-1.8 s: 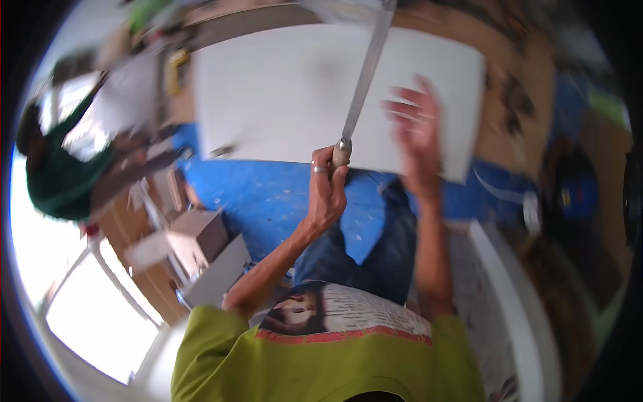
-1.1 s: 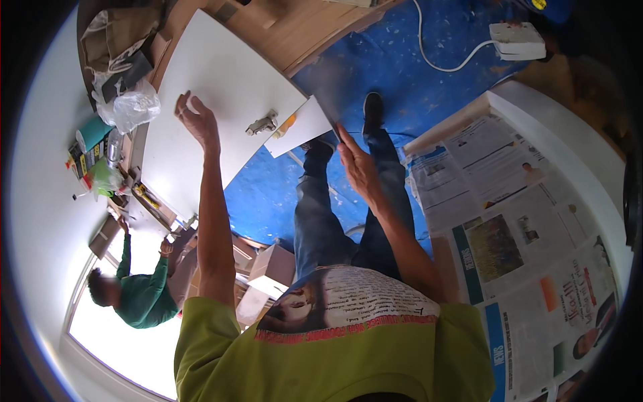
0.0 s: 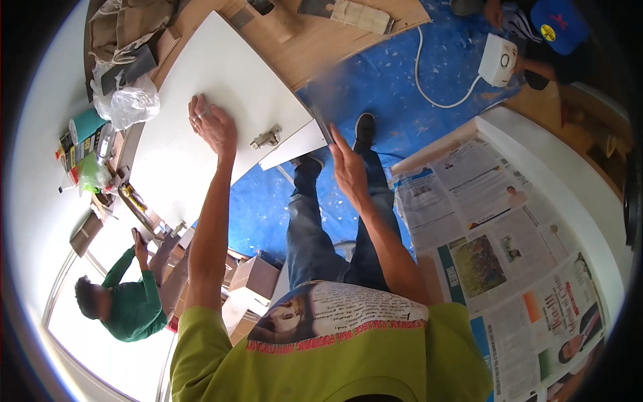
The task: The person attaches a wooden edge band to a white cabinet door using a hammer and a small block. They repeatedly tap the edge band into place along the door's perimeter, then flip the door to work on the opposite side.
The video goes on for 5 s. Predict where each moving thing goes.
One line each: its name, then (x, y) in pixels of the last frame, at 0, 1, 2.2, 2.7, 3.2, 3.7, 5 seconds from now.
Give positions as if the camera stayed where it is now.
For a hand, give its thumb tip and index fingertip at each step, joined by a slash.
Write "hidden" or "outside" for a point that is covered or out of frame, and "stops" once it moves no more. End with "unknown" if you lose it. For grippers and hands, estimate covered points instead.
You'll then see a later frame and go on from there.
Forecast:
metal file with wooden handle: (321, 125) (315, 118) (146, 207) (140, 204) (134, 198) (139, 200) (333, 233)
left hand: (213, 109)/(202, 97) (213, 106)/(202, 95) (176, 225)/(175, 223) (158, 211)/(158, 214) (149, 202)/(149, 206) (158, 211)/(157, 214) (188, 188)/(181, 180)
right hand: (331, 151)/(333, 133) (312, 139)/(317, 117) (185, 197)/(189, 172) (257, 164)/(274, 157) (250, 172)/(259, 170) (234, 188)/(241, 186) (295, 249)/(299, 236)

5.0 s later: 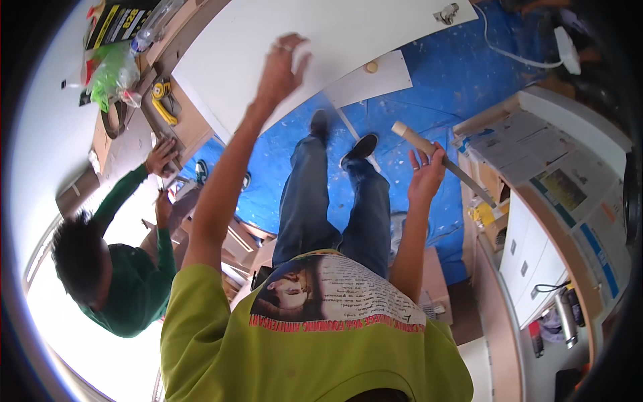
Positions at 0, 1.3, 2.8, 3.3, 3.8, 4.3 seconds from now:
metal file with wooden handle: (444, 163) (358, 175) (325, 189) (314, 193) (294, 200) (358, 181)
left hand: (307, 56)/(306, 40) (289, 43)/(291, 23) (290, 40)/(290, 17) (289, 42)/(289, 19) stops
right hand: (443, 153)/(436, 144) (349, 151)/(344, 142) (318, 169)/(313, 160) (305, 172)/(299, 165) (287, 178)/(278, 172) (345, 155)/(344, 147)

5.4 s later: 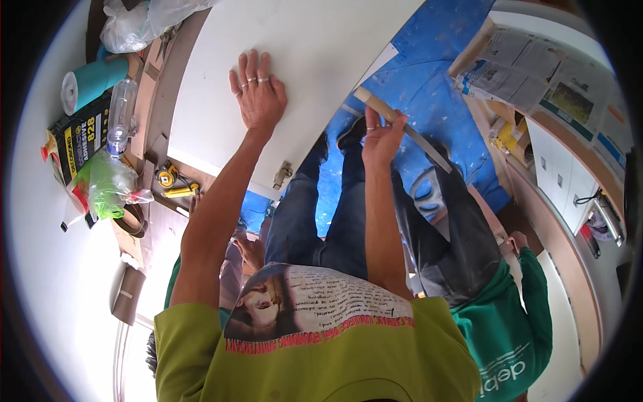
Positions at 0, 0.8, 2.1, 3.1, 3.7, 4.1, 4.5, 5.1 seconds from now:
metal file with wooden handle: (407, 128) (417, 108) (441, 113) (447, 88) (463, 67) (476, 65) (457, 89) (510, 54)
right hand: (410, 119)/(396, 110) (421, 100)/(407, 91) (436, 94)/(430, 86) (450, 75)/(439, 66) (469, 57)/(458, 48) (479, 52)/(469, 45) (454, 64)/(450, 57) (500, 24)/(493, 18)

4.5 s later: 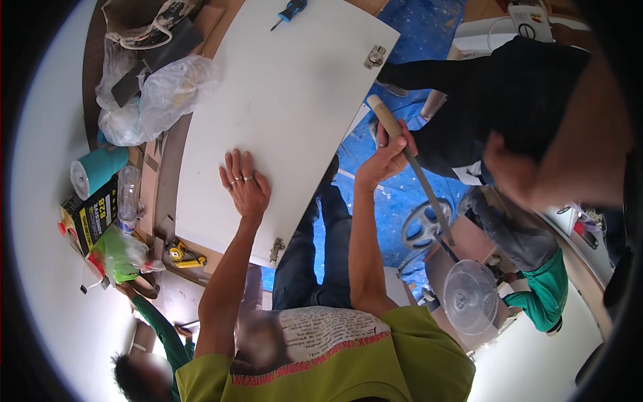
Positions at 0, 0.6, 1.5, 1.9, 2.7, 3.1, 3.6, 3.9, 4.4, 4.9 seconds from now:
metal file with wooden handle: (412, 161) (462, 111) (446, 86) (438, 96) (431, 189) (491, 254) (390, 221) (393, 220) (372, 206) (353, 241)
left hand: (254, 174)/(245, 152) (255, 174)/(246, 151) (253, 176)/(244, 152) (253, 175)/(245, 152) (249, 168)/(241, 149) (250, 165)/(240, 146) (250, 164)/(240, 144) (250, 166)/(240, 146) (245, 163)/(236, 145) (250, 160)/(242, 141)
right hand: (406, 140)/(404, 129) (448, 84)/(443, 74) (444, 73)/(435, 67) (434, 85)/(425, 80) (405, 170)/(401, 164) (480, 225)/(475, 218) (382, 208)/(374, 211) (393, 198)/(391, 202) (359, 198)/(357, 203) (338, 229)/(337, 234)

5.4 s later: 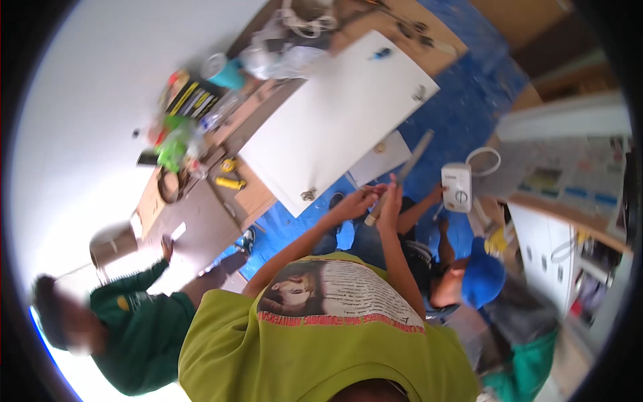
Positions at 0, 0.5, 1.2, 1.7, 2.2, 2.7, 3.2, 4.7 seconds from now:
metal file with wooden handle: (402, 175) (281, 163) (224, 192) stops
left hand: (377, 196)/(377, 190) (294, 195)/(296, 196) (255, 205)/(255, 207) (257, 210)/(253, 210) (257, 217)/(254, 218) (256, 219)/(253, 220) (261, 234)/(256, 234) (245, 197)/(247, 195)
right hand: (392, 184)/(390, 176) (350, 175)/(347, 165) (379, 185)/(382, 182) (364, 163)/(368, 163) (358, 169)/(360, 169) (349, 168)/(350, 170) (342, 170)/(344, 173) (337, 186)/(345, 184)

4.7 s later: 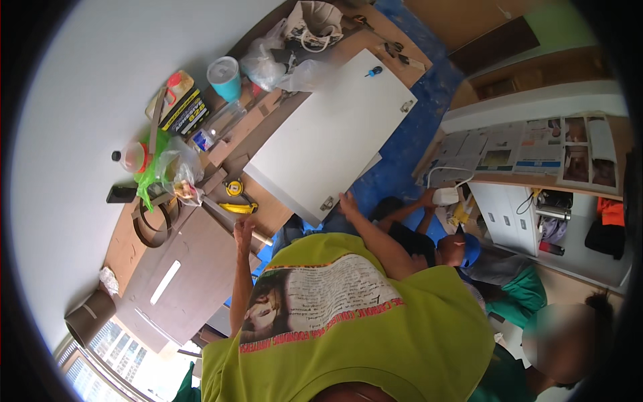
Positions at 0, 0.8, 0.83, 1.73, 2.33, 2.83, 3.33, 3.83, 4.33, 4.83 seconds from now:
wooden block: (388, 53) (388, 53) (388, 53) (388, 53) (388, 53) (388, 53) (394, 56) (401, 61) (409, 137) (402, 126)
left hand: (249, 218)/(250, 216) (251, 215)/(252, 214) (251, 215)/(251, 214) (264, 193)/(265, 191) (288, 132)/(282, 125) (289, 133)/(283, 124) (292, 133)/(286, 124) (290, 131)/(284, 123) stops
right hand: (341, 193)/(345, 190) (339, 195)/(344, 191) (338, 195)/(343, 191) (371, 165)/(372, 166) (368, 174)/(369, 174) (402, 103)/(406, 102) (390, 64)/(399, 55) (412, 62)/(397, 63) (415, 136)/(416, 142) (403, 121)/(415, 128)

